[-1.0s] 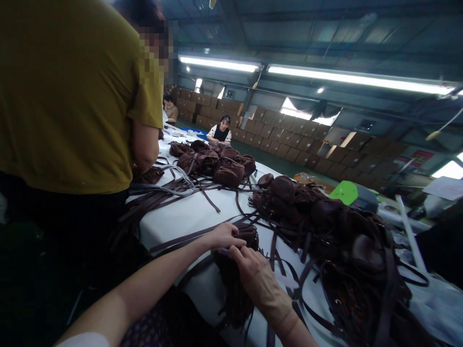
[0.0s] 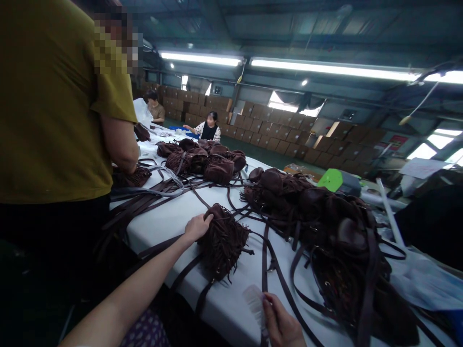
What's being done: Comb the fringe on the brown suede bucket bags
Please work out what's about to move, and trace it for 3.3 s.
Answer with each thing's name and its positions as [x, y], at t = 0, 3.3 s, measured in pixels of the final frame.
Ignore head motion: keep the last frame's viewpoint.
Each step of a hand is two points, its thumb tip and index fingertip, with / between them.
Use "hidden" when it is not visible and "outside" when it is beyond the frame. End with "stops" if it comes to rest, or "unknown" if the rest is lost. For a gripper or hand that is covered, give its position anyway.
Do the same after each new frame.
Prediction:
brown suede fringed bucket bag: [222, 242] [242, 328]
left hand: [212, 214]/[207, 220] [231, 328]/[220, 309]
right hand: [266, 300]/[261, 294] [283, 288]/[274, 290]

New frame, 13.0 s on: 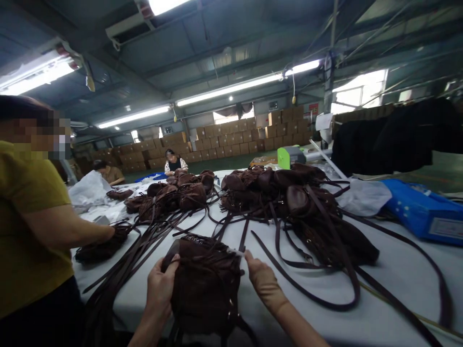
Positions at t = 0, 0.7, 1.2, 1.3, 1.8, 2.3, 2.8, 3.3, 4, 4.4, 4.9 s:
brown suede fringed bucket bag: [205, 287] [207, 286] [212, 279] [212, 279] [215, 281] [213, 292] [212, 281] [207, 286] [200, 283] [204, 295] [211, 284]
white plastic comb: [236, 253] [229, 251] [246, 237] [252, 247] [240, 232] [229, 262] [235, 239] [232, 245] [253, 248] [234, 284] [235, 239]
left hand: [181, 255]/[178, 253] [198, 243]/[191, 230] [203, 236]/[204, 247] [202, 235]/[203, 247] [238, 261]/[238, 262] [219, 257]/[217, 252] [233, 251]/[231, 240] [231, 251]/[233, 263] [208, 239]/[211, 248] [204, 241]/[208, 250] [215, 246]/[214, 250]
right hand: [252, 265]/[243, 255] [234, 259]/[229, 258] [263, 246]/[251, 241] [269, 248]/[259, 246] [246, 241]/[241, 242] [245, 274]/[236, 267] [253, 249]/[242, 239] [241, 252]/[239, 247] [272, 257]/[260, 251] [251, 296]/[239, 284] [254, 248]/[243, 238]

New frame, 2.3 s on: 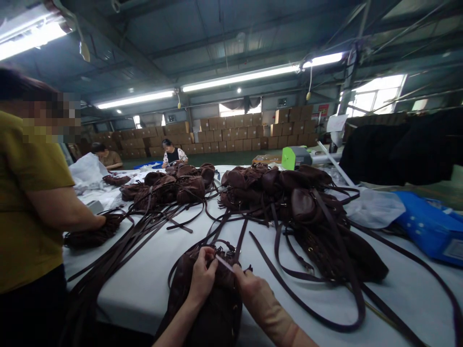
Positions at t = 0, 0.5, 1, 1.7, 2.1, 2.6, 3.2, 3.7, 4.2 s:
brown suede fringed bucket bag: [206, 297] [206, 285] [200, 289] [193, 287] [196, 301] [205, 289] [197, 301] [194, 301] [194, 313]
white plastic comb: [226, 264] [234, 240] [231, 246] [253, 252] [229, 290] [235, 240] [242, 261] [249, 263] [213, 295]
left hand: [216, 259]/[214, 253] [232, 255]/[231, 241] [230, 254]/[231, 267] [206, 240]/[208, 249] [201, 241]/[205, 250] [212, 248]/[211, 250] [232, 265]/[231, 277] [222, 252]/[220, 264] [214, 258]/[216, 267]
right hand: [242, 279]/[233, 270] [253, 254]/[242, 241] [240, 256]/[238, 250] [273, 265]/[260, 255] [247, 305]/[235, 290] [255, 253]/[244, 240] [262, 263]/[251, 259] [249, 271]/[249, 261] [215, 314]/[206, 303]

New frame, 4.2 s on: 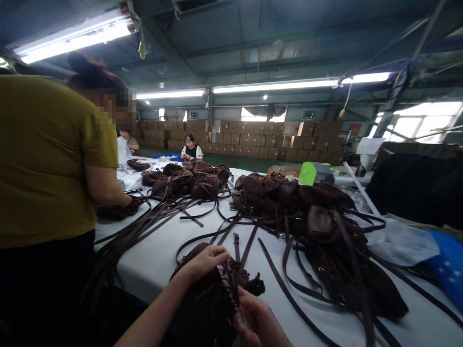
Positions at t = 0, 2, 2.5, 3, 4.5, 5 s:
brown suede fringed bucket bag: [208, 297] [199, 280] [201, 292] [223, 319] hidden hidden
white plastic comb: [229, 285] hidden [253, 282] [239, 282] hidden hidden
left hand: [232, 254]/[231, 263] [206, 292]/[208, 286] [205, 246]/[201, 243] [224, 298]/[218, 306] unknown

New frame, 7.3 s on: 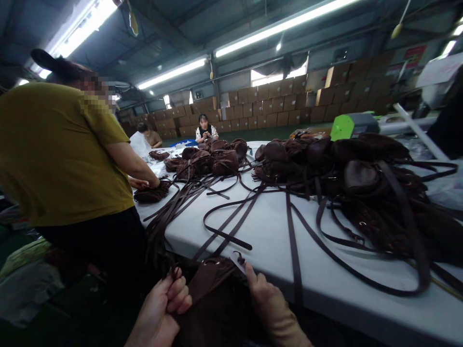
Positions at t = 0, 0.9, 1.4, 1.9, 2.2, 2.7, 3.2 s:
brown suede fringed bucket bag: [216, 307] [227, 322] outside [201, 345] [188, 318] [224, 285] [256, 238]
white plastic comb: hidden [257, 298] [233, 336] [236, 316] [240, 298] [293, 243] [276, 268]
left hand: [177, 267]/[178, 276] [193, 265]/[191, 268] [188, 326]/[184, 305] [200, 318]/[205, 309] [202, 266]/[189, 282] [257, 230]/[241, 240] [283, 207]/[270, 201]

